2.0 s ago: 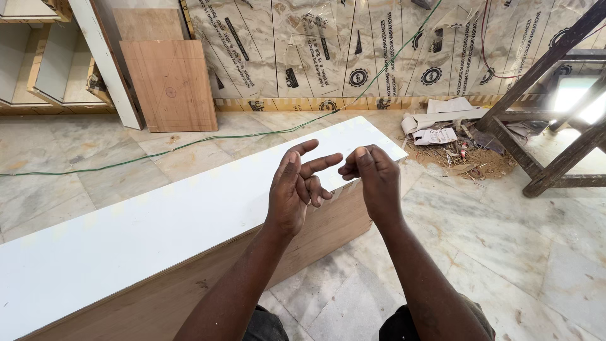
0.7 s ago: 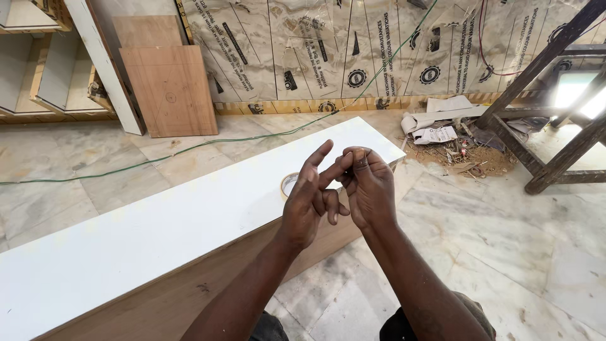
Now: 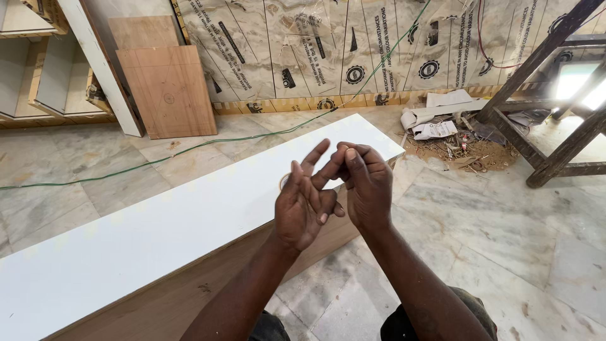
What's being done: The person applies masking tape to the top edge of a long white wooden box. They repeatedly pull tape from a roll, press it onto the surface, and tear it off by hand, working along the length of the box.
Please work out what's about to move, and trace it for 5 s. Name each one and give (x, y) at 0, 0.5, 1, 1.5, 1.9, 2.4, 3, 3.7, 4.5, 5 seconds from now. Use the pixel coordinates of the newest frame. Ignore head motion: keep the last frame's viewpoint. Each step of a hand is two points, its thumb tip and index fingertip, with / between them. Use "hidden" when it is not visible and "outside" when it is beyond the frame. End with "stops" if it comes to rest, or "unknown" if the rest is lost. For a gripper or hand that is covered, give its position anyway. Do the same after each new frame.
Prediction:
roll of beige masking tape: (288, 184) (288, 184) (288, 184) (288, 184) (288, 184) (288, 184) (288, 184) (296, 185) (315, 224) (318, 227)
left hand: (288, 161)/(327, 143) (245, 156)/(288, 121) (247, 161)/(284, 124) (233, 159)/(278, 121) (258, 161)/(297, 129) (292, 179)/(335, 146) (306, 175)/(342, 154) (277, 176)/(273, 177) (299, 185)/(296, 187) (300, 192)/(294, 196)
right hand: (355, 153)/(343, 149) (315, 181)/(328, 151) (301, 184)/(296, 175) (295, 190)/(291, 175) (310, 171)/(315, 162) (313, 184)/(296, 177) (303, 188)/(302, 172) (315, 195)/(307, 189) (313, 228)/(317, 226) (314, 228)/(321, 231)

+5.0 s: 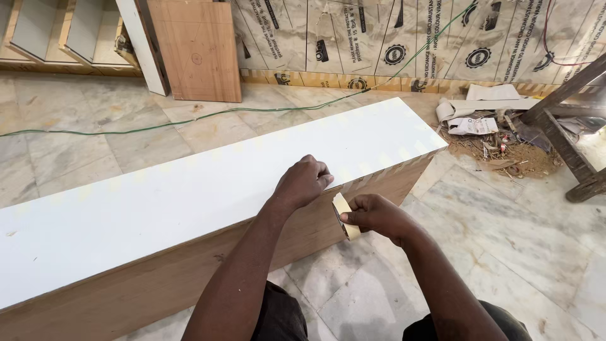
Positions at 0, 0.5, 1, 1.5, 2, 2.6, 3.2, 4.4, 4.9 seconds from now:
roll of beige masking tape: (346, 217) (343, 210) (342, 217) (337, 220) (336, 221) stops
left hand: (332, 178)/(324, 180) (339, 190)/(331, 190) (331, 175)/(324, 177) (327, 174)/(321, 173) (327, 174)/(320, 174) (327, 175)/(320, 174) (330, 175)/(321, 154) (328, 182)/(321, 165) (331, 192)/(323, 165)
right hand: (342, 217)/(348, 221) (338, 207)/(344, 212) (333, 196)/(346, 201) (333, 196)/(342, 195) (332, 196)/(339, 199) (331, 196)/(339, 199) (330, 196)/(330, 204) stops

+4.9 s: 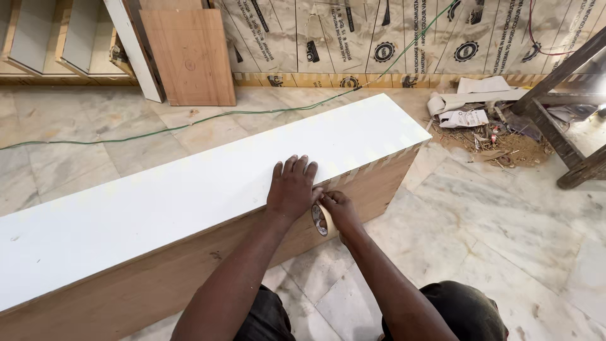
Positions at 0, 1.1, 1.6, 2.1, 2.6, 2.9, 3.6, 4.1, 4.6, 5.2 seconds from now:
roll of beige masking tape: (323, 219) (320, 219) (316, 218) (356, 197) (327, 188) (320, 194) (307, 225) (306, 225) (303, 229) (302, 230)
left hand: (321, 190)/(312, 164) (321, 191)/(315, 161) (316, 189)/(316, 160) (309, 196)/(320, 158) (319, 174)/(313, 164) (317, 175)/(313, 173) (294, 176)/(287, 177) (295, 176)/(288, 176) (292, 176)/(283, 164) (300, 185)/(290, 161)
right hand: (322, 194)/(318, 200) (325, 196)/(320, 197) (324, 198)/(321, 198) (369, 185)/(369, 183) (326, 176)/(324, 164) (322, 180)/(323, 157) (303, 202)/(300, 203) (305, 203)/(297, 201) (302, 204)/(299, 211) (302, 205)/(299, 212)

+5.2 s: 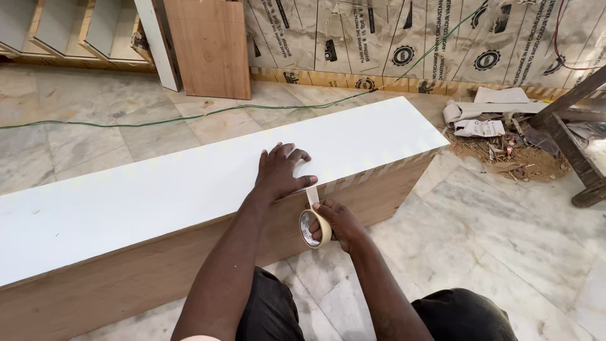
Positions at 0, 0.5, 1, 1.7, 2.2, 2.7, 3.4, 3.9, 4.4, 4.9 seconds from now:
roll of beige masking tape: (315, 228) (315, 230) (314, 225) (308, 224) (306, 224) (287, 264) (344, 214) (364, 190) (313, 202) (307, 206)
left hand: (316, 183)/(307, 159) (318, 185)/(309, 157) (316, 198)/(313, 157) (311, 200)/(312, 157) (310, 192)/(313, 159) (313, 197)/(313, 159) (315, 193)/(314, 161) (308, 212)/(316, 162) (314, 185)/(306, 182) (309, 184)/(297, 186)
right hand: (316, 203)/(312, 210) (317, 205)/(312, 211) (317, 203)/(312, 204) (317, 204)/(313, 203) (315, 203)/(310, 200) (298, 229)/(283, 241) (350, 204)/(357, 203) (366, 182)/(378, 175) (308, 197)/(309, 180) (306, 196)/(315, 189)

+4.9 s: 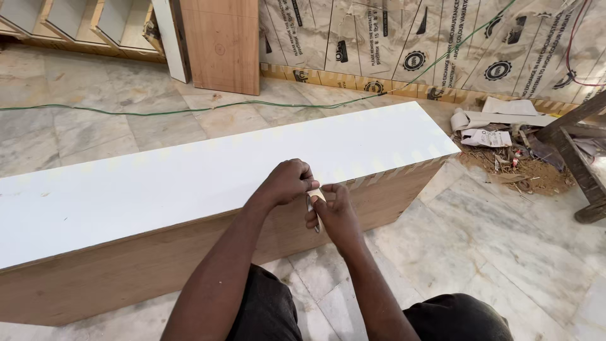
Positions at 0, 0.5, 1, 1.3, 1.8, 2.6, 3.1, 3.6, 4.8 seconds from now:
roll of beige masking tape: (315, 207) (304, 222) (303, 224) (304, 228) (301, 232) (300, 232) (299, 230) (281, 244) (356, 207)
left hand: (318, 185)/(306, 186) (302, 175)/(294, 176) (300, 177)/(294, 176) (301, 181)/(292, 168) (294, 164)/(289, 156) (302, 200)/(298, 161) (301, 203)/(297, 161) (303, 203)/(298, 163) (302, 213)/(295, 166)
right hand: (314, 197)/(323, 190) (306, 201)/(308, 202) (303, 203)/(307, 202) (303, 205)/(303, 201) (301, 206)/(294, 212) (302, 205)/(298, 213) (305, 206)/(297, 205) (292, 218)/(290, 225) (353, 198)/(364, 196)

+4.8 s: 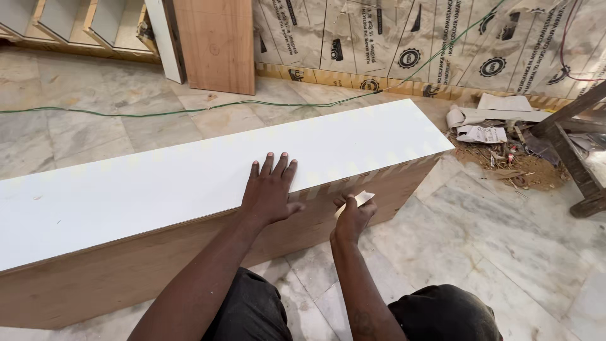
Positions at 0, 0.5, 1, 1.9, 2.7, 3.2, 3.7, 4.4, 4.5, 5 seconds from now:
roll of beige masking tape: (353, 204) (312, 183) (286, 205) (284, 227) (283, 230) stops
left hand: (299, 211)/(291, 163) (282, 164)/(286, 165) (289, 185)/(283, 187) (280, 185)/(275, 184) (284, 189)/(268, 172) (278, 170)/(267, 162) (288, 198)/(273, 170) (282, 203)/(274, 172) (282, 203)/(276, 174) (273, 196)/(276, 174)
right hand: (350, 195)/(362, 193) (303, 185)/(313, 165) (275, 198)/(285, 178) (285, 209)/(289, 205) (284, 211)/(287, 205) (284, 212)/(280, 211) stops

